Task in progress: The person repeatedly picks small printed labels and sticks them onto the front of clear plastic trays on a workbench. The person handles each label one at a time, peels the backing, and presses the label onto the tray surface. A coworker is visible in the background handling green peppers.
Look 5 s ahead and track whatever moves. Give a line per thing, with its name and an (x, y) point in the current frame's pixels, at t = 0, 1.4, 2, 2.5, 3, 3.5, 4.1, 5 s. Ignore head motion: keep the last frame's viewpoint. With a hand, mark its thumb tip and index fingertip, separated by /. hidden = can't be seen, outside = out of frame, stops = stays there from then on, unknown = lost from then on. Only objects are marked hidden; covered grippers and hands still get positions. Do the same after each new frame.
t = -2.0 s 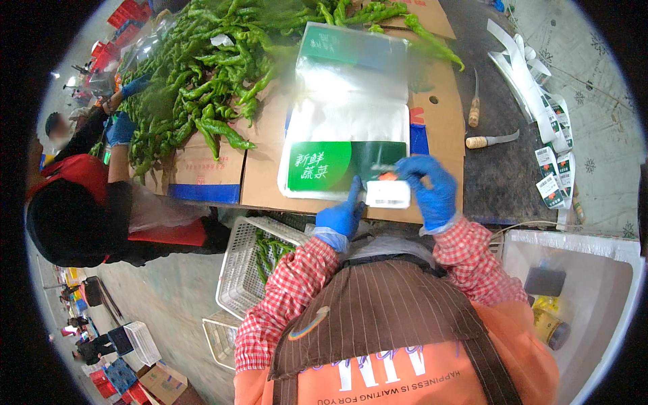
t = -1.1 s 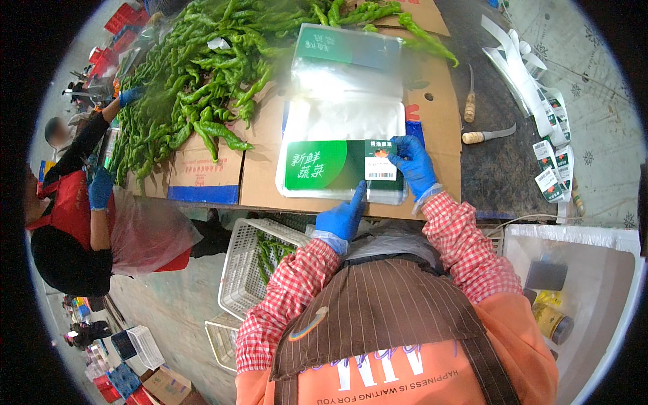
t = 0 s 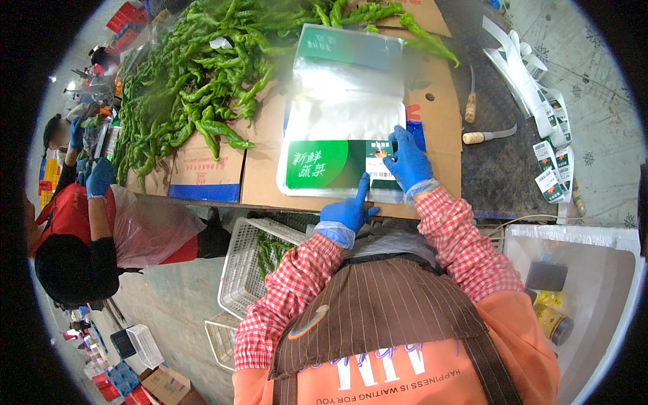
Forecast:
green and white barcode label: hidden hidden hidden (295, 224) (298, 212) (315, 209) (338, 206) (398, 153)
long backing strip of labels: hidden (308, 273) (300, 265) (299, 229) (312, 243) (306, 259) (329, 258) (360, 239)
clear plastic bag with green band: (341, 150) (346, 154) (346, 83) (349, 60) stops
left hand: (378, 212)/(368, 176) (301, 265)/(297, 246) (292, 262)/(286, 242) (279, 229)/(260, 200) (317, 248)/(308, 229) (295, 265)/(289, 248) (326, 217)/(337, 219) (358, 213)/(362, 186)
right hand: (386, 157)/(393, 132) (401, 169)/(395, 166) (395, 77)/(391, 82) (319, 232)/(301, 217) (324, 215)/(313, 192) (343, 204)/(339, 203) (355, 232)/(347, 212) (408, 151)/(408, 148)

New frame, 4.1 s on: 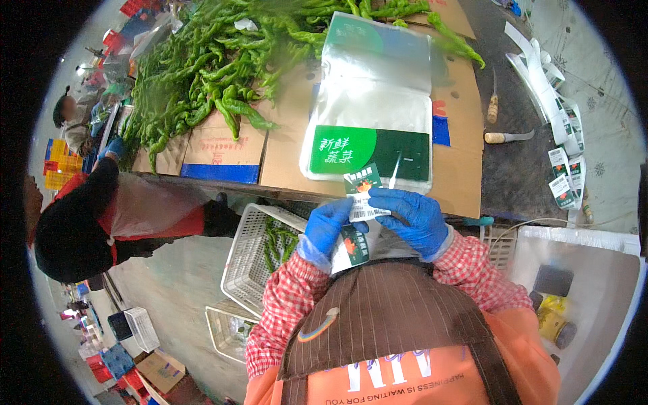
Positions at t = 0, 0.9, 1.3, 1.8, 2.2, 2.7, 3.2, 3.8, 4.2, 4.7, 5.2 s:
green and white barcode label: (367, 192) (423, 146) (405, 154) (405, 154) (406, 153) (406, 152) (405, 152) hidden hidden hidden hidden
green and white barcode label: hidden hidden hidden hidden hidden hidden hidden (301, 244) (305, 206) (340, 194) hidden
long backing strip of labels: (350, 246) (380, 230) (379, 230) (380, 230) (382, 225) (382, 223) (351, 243) (305, 244) (307, 212) (354, 225) (372, 226)
clear plastic bag with green band: (370, 139) (370, 139) (370, 139) (370, 139) (370, 139) (370, 139) (370, 139) (372, 116) (379, 52) stops
left hand: (351, 203)/(361, 206) (379, 203)/(385, 176) (379, 205)/(385, 178) (381, 203)/(386, 176) (392, 196)/(394, 167) (388, 195)/(391, 168) (348, 238)/(349, 211) (292, 239)/(292, 220) (286, 205)/(278, 182) (354, 227)/(351, 212) (365, 226)/(357, 204)
right hand: (380, 220)/(375, 198) (432, 145)/(432, 142) (412, 151)/(414, 148) (412, 152)/(416, 147) (411, 152)/(417, 148) (413, 150)/(429, 128) (432, 175)/(430, 160) (422, 114)/(421, 119) (390, 107)/(375, 101) (362, 194)/(351, 178) (381, 207)/(369, 197)

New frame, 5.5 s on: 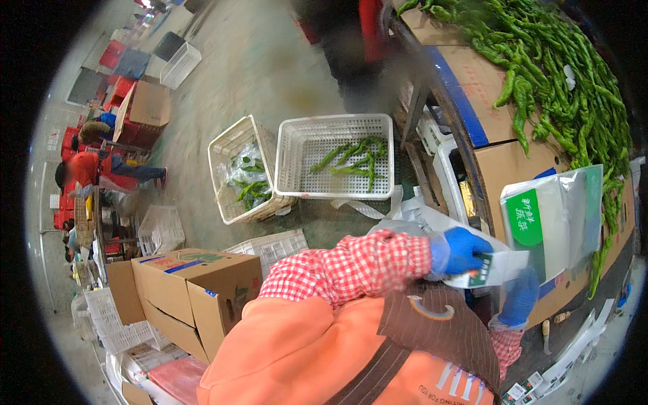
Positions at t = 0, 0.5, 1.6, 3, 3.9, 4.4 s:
green and white barcode label: hidden hidden (551, 287) (523, 267) stops
long backing strip of labels: (486, 269) (430, 175) (472, 258) hidden hidden (440, 247)
left hand: (478, 264)/(488, 250) (497, 184)/(511, 169) (498, 245)/(516, 228) (493, 274)/(508, 259) (493, 270)/(511, 258) (446, 247)/(460, 239)
right hand: (521, 275)/(521, 265) (562, 286)/(563, 277) (546, 295)/(545, 294) (523, 271)/(525, 271) (527, 271)/(539, 274) (512, 294)/(524, 285)

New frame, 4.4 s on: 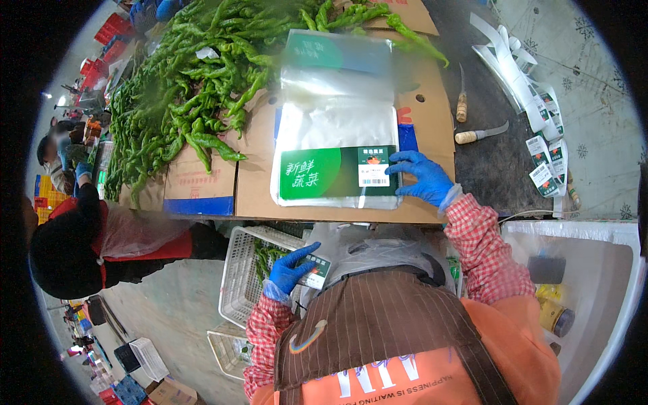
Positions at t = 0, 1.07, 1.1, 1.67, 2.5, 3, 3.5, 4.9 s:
green and white barcode label: (314, 271) (303, 231) (301, 229) (314, 216) (331, 198) (341, 187) (331, 208) (375, 165)
long backing strip of labels: (315, 269) (305, 238) (305, 238) (329, 232) (255, 282) (297, 254) (327, 262) hidden
left hand: (316, 265)/(316, 244) (281, 234)/(285, 213) (279, 233)/(281, 212) (325, 242)/(318, 228) (250, 278)/(246, 265) (277, 264)/(270, 243) (314, 222)/(330, 224) unknown
right hand: (401, 188)/(395, 171) (323, 227)/(311, 219) (322, 228)/(310, 219) (335, 219)/(325, 196) (374, 181)/(366, 171) (369, 188)/(361, 189) (357, 232)/(350, 219) (384, 163)/(386, 157)

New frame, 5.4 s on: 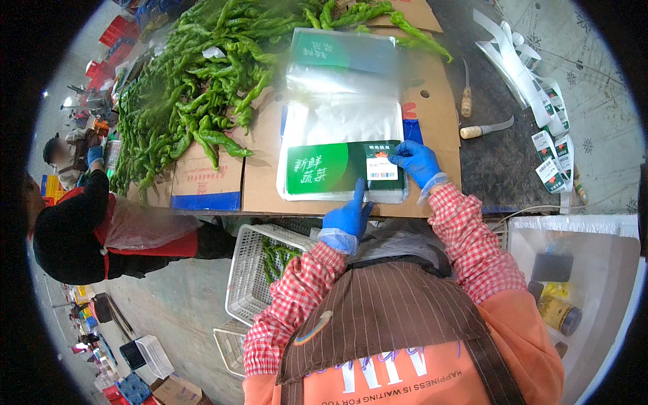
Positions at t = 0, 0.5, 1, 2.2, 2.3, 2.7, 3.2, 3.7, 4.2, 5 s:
green and white barcode label: hidden hidden hidden (291, 235) (298, 229) (333, 199) (318, 218) (315, 241) (440, 145) (346, 202)
long backing strip of labels: hidden hidden hidden (293, 237) (299, 232) (323, 227) (331, 235) (326, 259) (131, 281) (339, 252)
clear plastic bag with green band: (342, 150) (342, 150) (342, 150) (334, 45) (343, 62) stops
left hand: (369, 208)/(362, 178) (371, 206)/(371, 177) (367, 207)/(367, 179) (274, 234)/(266, 214) (280, 228)/(270, 207) (328, 230)/(320, 218) (314, 233)/(317, 224) (313, 266)/(315, 247) (110, 305)/(105, 296) (339, 215)/(343, 216)
right hand: (390, 159)/(395, 153) (390, 160)/(396, 154) (398, 157)/(410, 139) (395, 50)/(389, 42) (349, 138)/(334, 126) (348, 198)/(338, 184) (338, 232)/(326, 213) (334, 241)/(324, 231) (463, 150)/(454, 143) (387, 204)/(383, 172)

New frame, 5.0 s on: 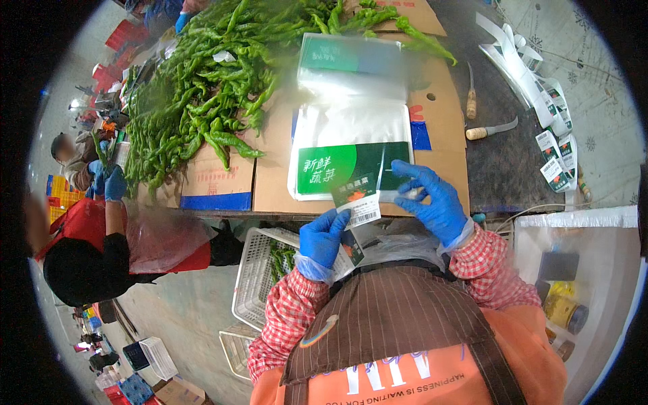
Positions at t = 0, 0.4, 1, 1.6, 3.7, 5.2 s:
green and white barcode label: (356, 201) (417, 144) (388, 164) (387, 165) hidden hidden
green and white barcode label: hidden hidden hidden hidden (309, 224) (391, 154)
long backing strip of labels: (349, 250) (356, 235) hidden hidden (309, 228) (298, 248)
left hand: (349, 214)/(354, 215) (356, 202)/(351, 182) (370, 216)/(365, 186) (372, 215)/(366, 185) (294, 224)/(284, 203) (273, 252)/(267, 234)
right hand: (397, 203)/(392, 171) (424, 151)/(423, 145) (395, 162)/(396, 155) (395, 164)/(399, 158) (424, 34)/(418, 32) (414, 148)/(405, 149)

